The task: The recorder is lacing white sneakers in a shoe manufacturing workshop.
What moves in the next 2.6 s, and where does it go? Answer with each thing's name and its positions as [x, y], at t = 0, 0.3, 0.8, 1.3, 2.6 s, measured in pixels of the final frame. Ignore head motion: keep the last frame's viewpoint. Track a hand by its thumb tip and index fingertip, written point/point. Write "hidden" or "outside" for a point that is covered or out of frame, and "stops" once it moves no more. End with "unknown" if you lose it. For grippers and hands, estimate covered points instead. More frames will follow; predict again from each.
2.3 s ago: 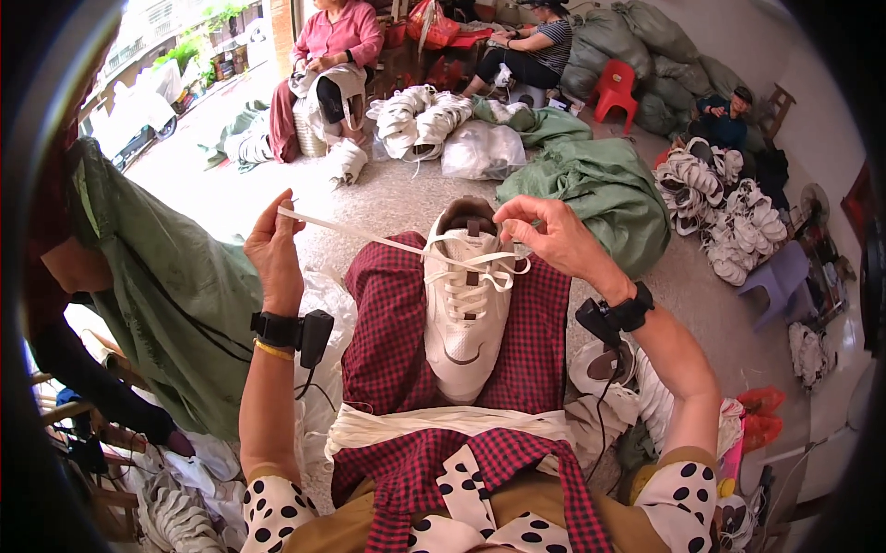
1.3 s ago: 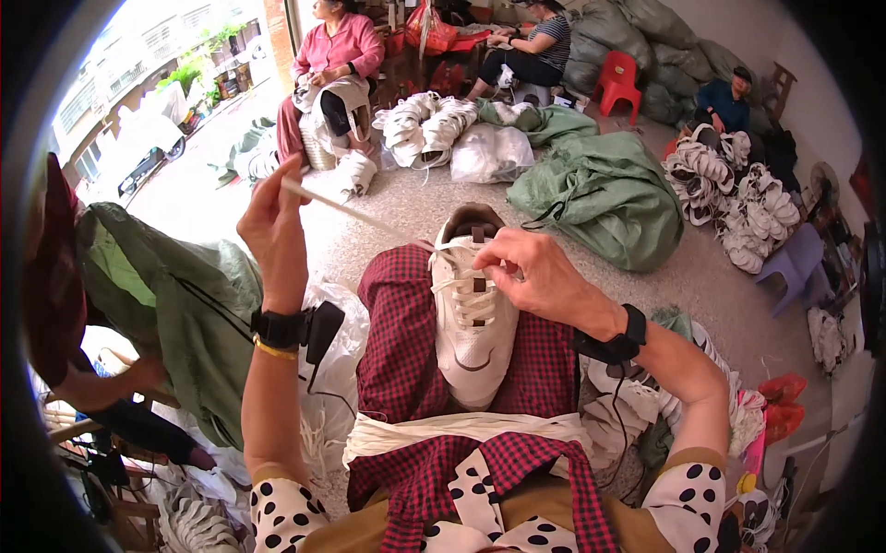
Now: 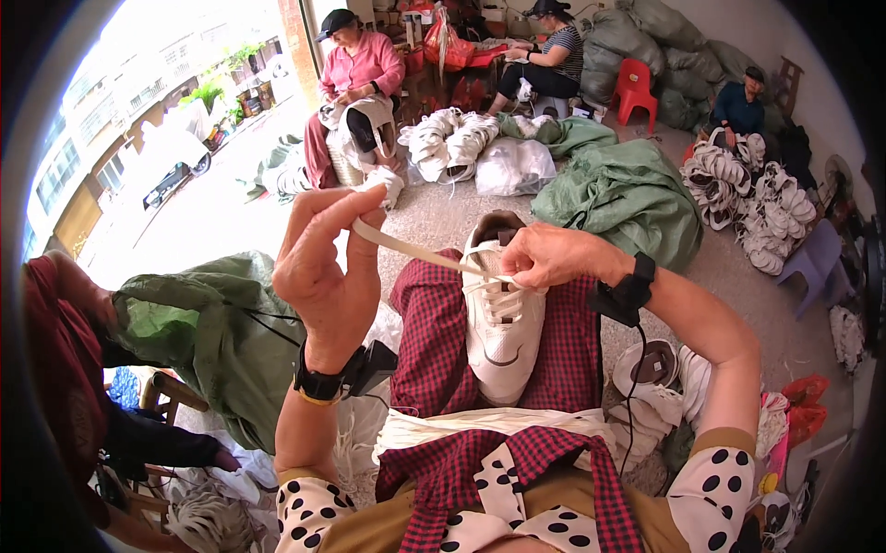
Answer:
white shoelace: [471, 270] [503, 273] [496, 278] [489, 279] [489, 279]
left hand: [378, 210]/[374, 185] [396, 259]/[417, 237] [441, 219]/[454, 237] [341, 276]/[356, 274] [384, 330]/[390, 334]
right hand: [519, 282]/[522, 283] [513, 255]/[515, 267] [463, 143]/[438, 161] [726, 137]/[719, 131] [658, 191]/[655, 179]

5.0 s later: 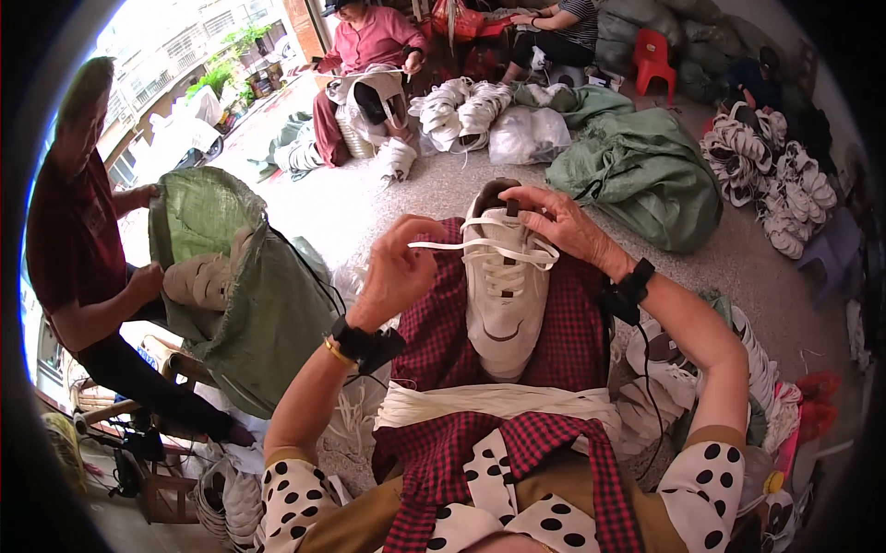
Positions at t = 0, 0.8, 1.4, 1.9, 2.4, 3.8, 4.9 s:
white shoelace: [496, 250] [497, 248] [472, 249] [490, 259] [490, 261] [496, 253] [507, 249]
left hand: [423, 249]/[437, 231] [418, 239]/[431, 224] [309, 249]/[312, 235] [456, 247]/[463, 238] [465, 246]/[467, 240] [447, 210]/[469, 218] [464, 208]/[476, 206]
right hand: [522, 219]/[504, 199] [525, 237]/[505, 204] [494, 236]/[476, 219] [492, 242]/[476, 220] [492, 245]/[476, 221] [501, 230]/[498, 213] [554, 203]/[545, 190]

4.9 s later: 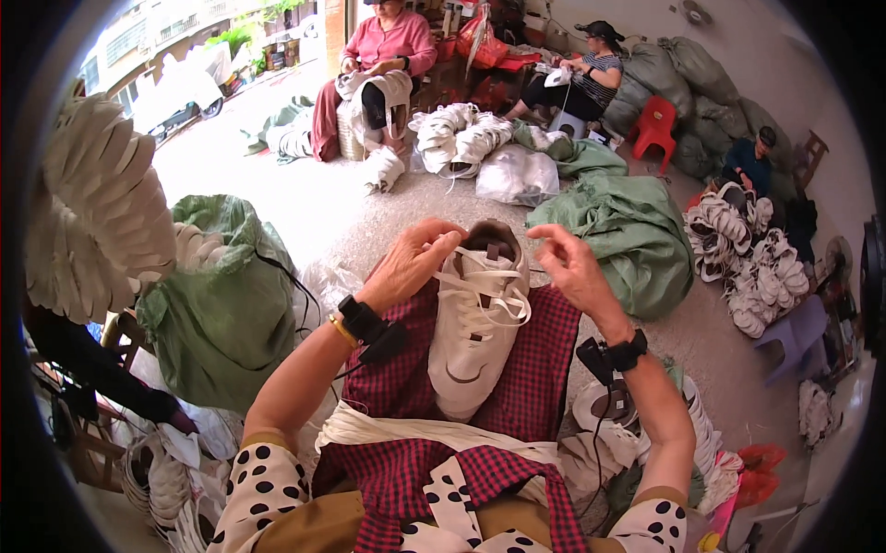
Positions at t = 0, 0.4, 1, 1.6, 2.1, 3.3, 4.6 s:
white sneaker upper: [476, 321] [472, 320] [556, 248] [596, 286] [489, 300] hidden hidden
white shoelace: [485, 288] [478, 290] [590, 223] [637, 245] [520, 261] hidden hidden
white sneaker upper: hidden hidden [472, 324] [473, 314] [375, 243] [473, 323] [476, 325]
left hand: [453, 238]/[463, 238] [441, 230]/[452, 241] [408, 228]/[418, 242] [482, 234]/[495, 231] [313, 184]/[341, 178] [478, 232]/[483, 218] [480, 249]/[487, 248]
right hand: [540, 253]/[533, 238] [490, 268]/[493, 253] [583, 215]/[570, 200] [617, 241]/[604, 224] [536, 227]/[540, 233] [493, 288]/[499, 251] [500, 280]/[502, 262]

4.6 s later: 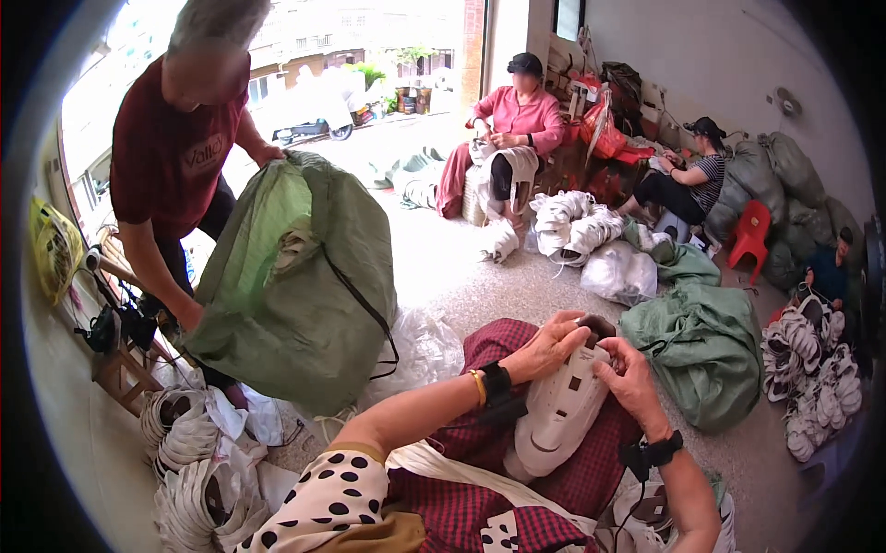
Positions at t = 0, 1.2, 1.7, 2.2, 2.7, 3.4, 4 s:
left hand: [583, 336]/[588, 336] [508, 392]/[479, 339] [497, 415]/[463, 374] [506, 415]/[486, 345] [530, 398]/[506, 325] [606, 387]/[610, 344] [609, 383]/[609, 349]
right hand: [594, 367]/[599, 351] [616, 393]/[629, 376] [598, 426]/[631, 385] [650, 376]/[650, 364] [676, 385]/[678, 378] [660, 385]/[662, 366] [661, 399]/[658, 387]

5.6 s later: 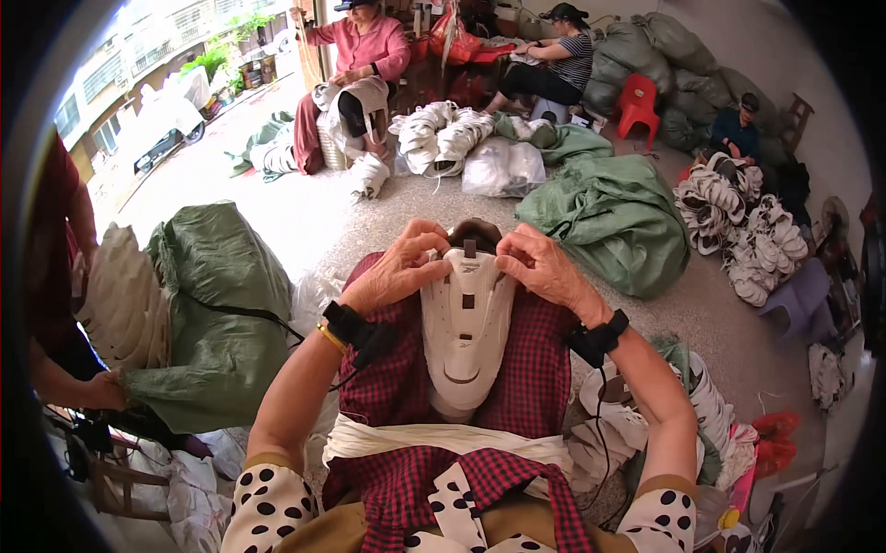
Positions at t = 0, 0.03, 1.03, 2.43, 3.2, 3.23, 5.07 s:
white sneaker upper: [467, 318] [466, 319] [448, 303] [476, 305] stops
white shoelace: hidden hidden hidden hidden [481, 415] [481, 417] [493, 293]
left hand: [447, 268]/[446, 259] [448, 269]/[447, 260] [422, 250]/[431, 236] [400, 424]/[400, 416] [477, 403]/[470, 410] [476, 405]/[472, 413] [378, 291]/[381, 321]
right hand: [494, 263]/[502, 259] [495, 264]/[504, 262] [736, 398]/[739, 391] [511, 427]/[512, 423] [496, 402]/[496, 403] [496, 402]/[495, 404] [609, 269]/[610, 263]

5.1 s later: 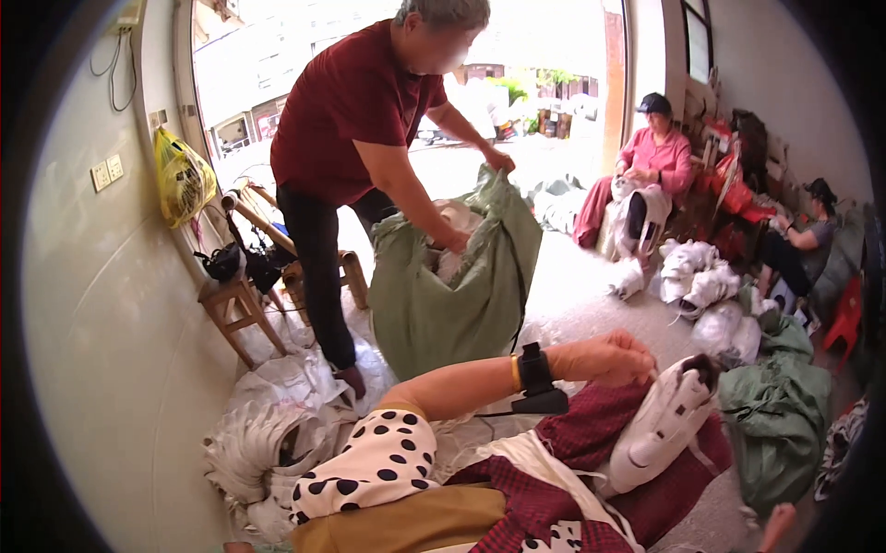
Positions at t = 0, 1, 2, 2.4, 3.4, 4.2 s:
white shoelace: [678, 422] [676, 444] [678, 444] [682, 442] [662, 437] [663, 440]
left hand: [633, 356]/[621, 377] [672, 431]/[653, 438] [679, 439]/[656, 437] [670, 443]/[656, 441] [641, 427]/[636, 432] [642, 428]/[637, 431]
right hand: [759, 462]/[763, 458] [687, 447]/[676, 476] [683, 434]/[669, 442] [678, 444]/[675, 456] [669, 440]/[673, 439] [664, 442]/[665, 442]

